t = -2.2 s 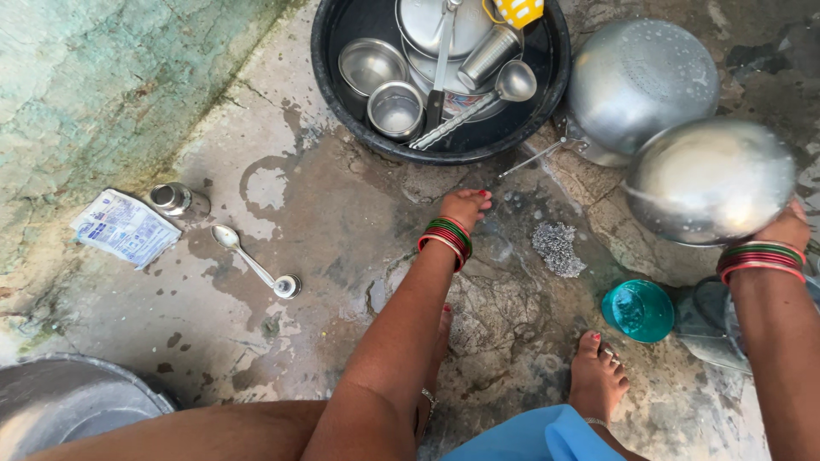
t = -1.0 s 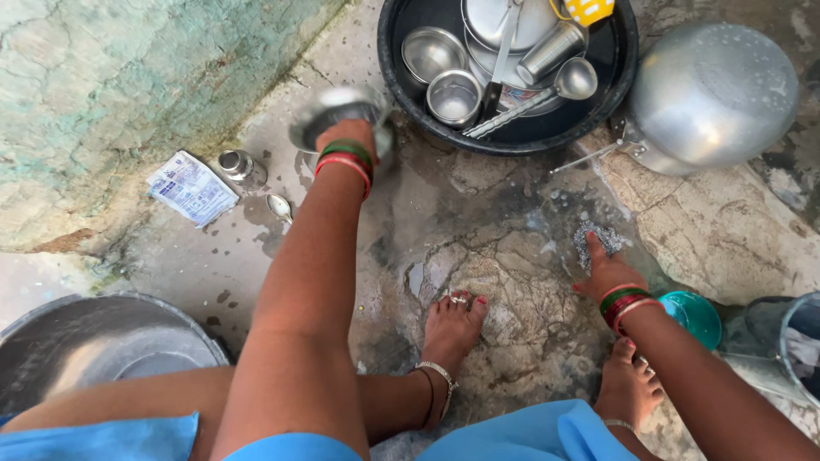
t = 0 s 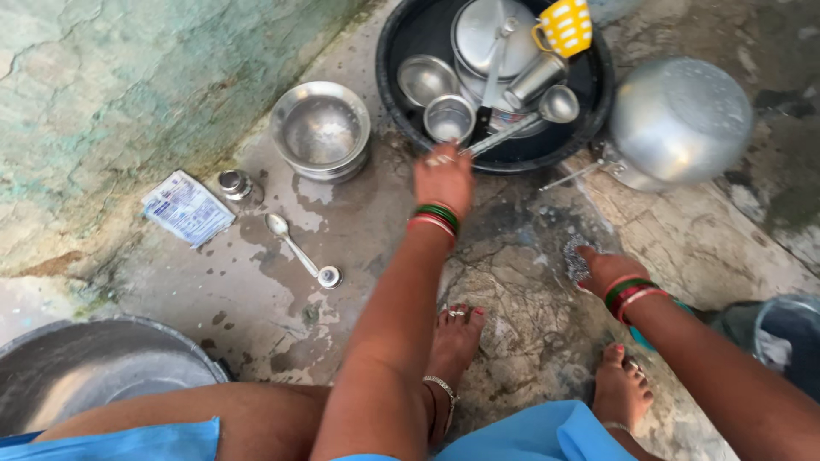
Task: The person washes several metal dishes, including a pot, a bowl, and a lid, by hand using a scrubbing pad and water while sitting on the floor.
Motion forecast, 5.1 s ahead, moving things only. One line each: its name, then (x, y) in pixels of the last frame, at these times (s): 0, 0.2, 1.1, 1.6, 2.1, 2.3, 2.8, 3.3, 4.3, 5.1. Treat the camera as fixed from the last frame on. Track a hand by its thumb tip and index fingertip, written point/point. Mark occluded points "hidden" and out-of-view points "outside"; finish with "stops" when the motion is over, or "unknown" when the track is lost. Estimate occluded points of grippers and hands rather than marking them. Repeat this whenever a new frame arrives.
steel wool scrubber: (579, 259) (579, 259) (579, 259) (579, 259) (579, 259) (579, 259) (579, 259) (583, 262) (591, 267) (656, 269)
small shallow steel plate: hidden hidden hidden hidden outside outside outside outside (555, 227) (622, 239)
steel spoon: hidden hidden hidden hidden outside outside outside outside (537, 219) (595, 238)
small steel pot with dark interior: hidden hidden hidden hidden outside outside outside outside (539, 256) (610, 272)
left hand: (465, 177)/(462, 152) (497, 202)/(503, 165) (526, 229)/(517, 174) outside outside outside outside outside (491, 215)/(498, 193) (555, 232)/(564, 213)
right hand: (579, 286)/(580, 249) (575, 296)/(572, 267) (817, 308)/(792, 265) outside outside outside outside outside (603, 271)/(595, 260) (674, 256)/(667, 245)

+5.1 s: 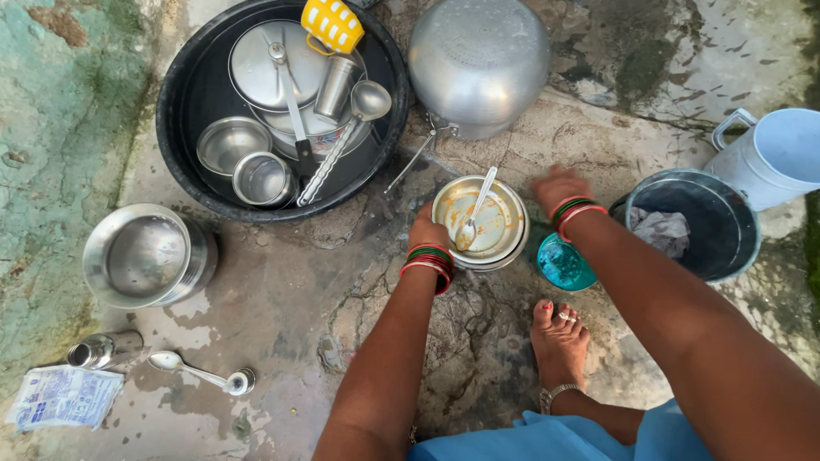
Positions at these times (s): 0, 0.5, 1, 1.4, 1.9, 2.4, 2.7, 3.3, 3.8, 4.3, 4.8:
aluminium pressure cooker: (478, 65) (478, 65) (478, 65) (478, 65) (489, 66) (498, 44) (419, 40) (257, 304) (229, 313) (194, 334) (172, 329)
steel wool scrubber: (539, 217) (571, 199) stops
small shallow steel plate: (478, 218) (478, 208) (467, 207) (477, 206) (455, 218) stops
small steel pot with dark interior: (484, 254) (454, 260) stops
left hand: (434, 227)/(435, 203) (387, 138)/(393, 133) (342, 148)/(350, 156) (451, 176)/(457, 173) (431, 182)/(428, 188) (455, 180)/(459, 192) (471, 249)/(438, 236) (463, 315)/(464, 314) (375, 385)/(375, 367) (384, 362)/(386, 352) (383, 360)/(391, 361)
right hand: (549, 193)/(540, 184) (512, 193)/(510, 175) (487, 179)/(477, 189) (457, 206)/(455, 209) (451, 153)/(447, 155) (468, 125)/(472, 143) (417, 168)/(422, 188) (364, 328)/(369, 318) (340, 325)/(354, 322) (333, 347)/(343, 348) (349, 318)/(355, 316)

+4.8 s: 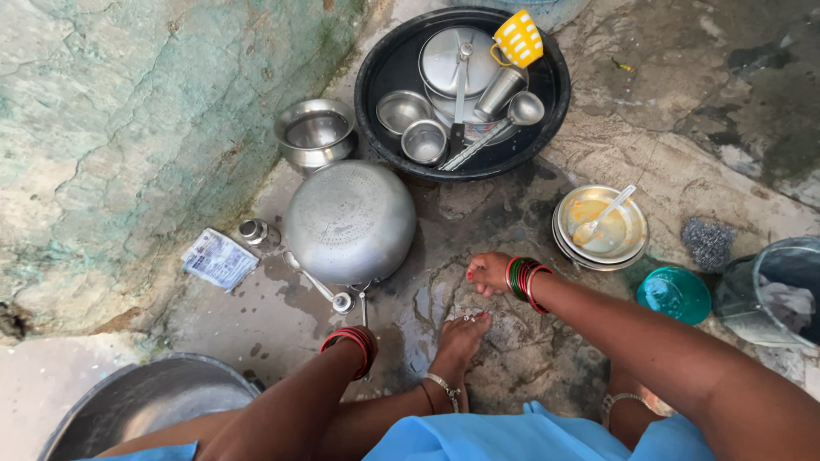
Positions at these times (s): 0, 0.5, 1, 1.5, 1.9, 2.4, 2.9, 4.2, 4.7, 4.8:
steel spoon: (603, 216) (603, 216) (599, 224) (625, 217) (632, 229) (606, 235) hidden hidden (561, 180) (561, 180)
left hand: (485, 323)/(488, 328) (499, 221)/(493, 230) (478, 157)/(481, 164) (623, 205)/(631, 203) (500, 141)/(509, 147) (573, 172)/(579, 179) (504, 137)/(508, 143) (583, 254)/(587, 259) (534, 204)/(533, 205) (530, 171)/(534, 170)
right hand: (468, 276)/(470, 278) (595, 196)/(592, 207) (600, 231)/(589, 224) (590, 225)/(588, 220) (595, 241)/(591, 233) (589, 237)/(586, 217) (592, 227)/(590, 235) (616, 207)/(598, 230) (607, 219)/(601, 218) (612, 215)/(609, 213)

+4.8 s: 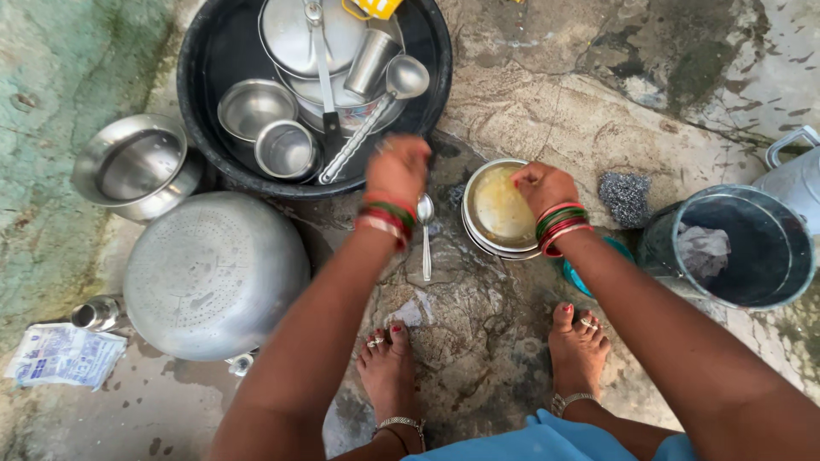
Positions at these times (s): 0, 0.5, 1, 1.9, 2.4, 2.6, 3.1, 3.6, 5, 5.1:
small shallow steel plate: (507, 205) (507, 208) (515, 211) (509, 201) (510, 204) (506, 199) (506, 197) (507, 200) (532, 155) (530, 158)
left hand: (418, 157)/(422, 154) (438, 131)/(449, 136) (464, 197)/(468, 186) (470, 189)/(466, 176) (472, 190)/(469, 176) (473, 191)/(468, 177) (473, 189)/(469, 175) (472, 191)/(469, 179) (428, 127)/(434, 120) (371, 100)/(385, 103)
right hand: (518, 184)/(516, 182) (506, 187)/(500, 188) (516, 259)/(519, 257) (543, 208)/(557, 198) (520, 175)/(531, 165) (528, 190)/(549, 181) (510, 209)/(535, 194) (510, 234)/(521, 215) (566, 148)/(563, 128) (566, 149)/(564, 131)

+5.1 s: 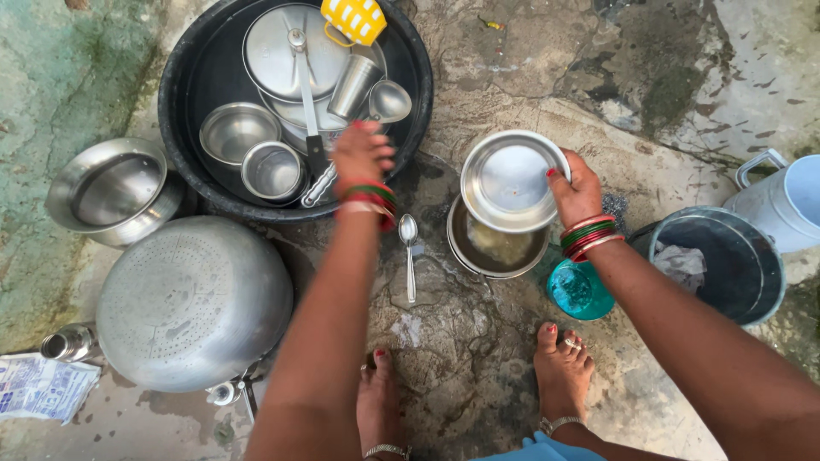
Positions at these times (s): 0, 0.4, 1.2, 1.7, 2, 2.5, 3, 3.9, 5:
small shallow steel plate: (515, 181) (503, 199) (504, 207) (511, 224) (507, 224) (515, 225) (501, 209) (378, 256) (379, 253)
steel bowl: (497, 239) (497, 239) (497, 239) (497, 239) (497, 239) (497, 239) (497, 239) (524, 234) (533, 215)
left hand: (360, 121)/(374, 124) (365, 135)/(380, 143) (516, 256)/(527, 233) (529, 270)/(539, 255) (529, 268)/(532, 253) (529, 277)/(526, 280) (478, 196)/(475, 187) (416, 260)/(408, 254) (461, 212)/(455, 198)
right hand: (550, 171)/(548, 154) (538, 177)/(529, 178) (532, 209)/(534, 180) (537, 217)/(535, 193) (529, 209)/(524, 194) (527, 199)/(519, 207) (533, 201)/(516, 205) (552, 214)/(564, 195) (563, 202)/(571, 185)

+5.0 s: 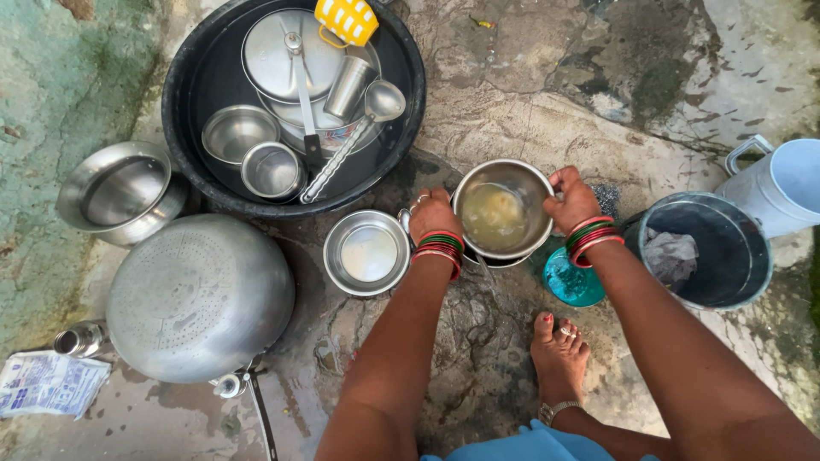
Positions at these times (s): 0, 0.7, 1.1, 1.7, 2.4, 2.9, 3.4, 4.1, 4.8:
steel bowl: (504, 209) (504, 187) (500, 188) (519, 161) (488, 191) (503, 233) (439, 206) (349, 257) (348, 253)
small steel pot with dark interior: (496, 257) (496, 257) (496, 257) (496, 257) (496, 257) (496, 257) (496, 257) (496, 257) (496, 238)
steel spoon: hidden hidden hidden (503, 209) (503, 209) (503, 209) (505, 215) (489, 214) (404, 295)
left hand: (448, 212)/(441, 199) (450, 192)/(447, 186) (450, 199)/(448, 183) (370, 128)/(370, 127) (511, 188)/(519, 186) (505, 268)/(505, 266) (434, 188)/(425, 178) (379, 279)/(379, 276) (412, 258)/(392, 256)
right hand: (546, 199)/(553, 182) (548, 189)/(548, 166) (537, 195)/(544, 178) (547, 177)/(552, 163) (515, 202)/(516, 195) (535, 191)/(511, 205) (515, 200)/(506, 198) (496, 208)/(499, 203) (480, 268)/(482, 251)

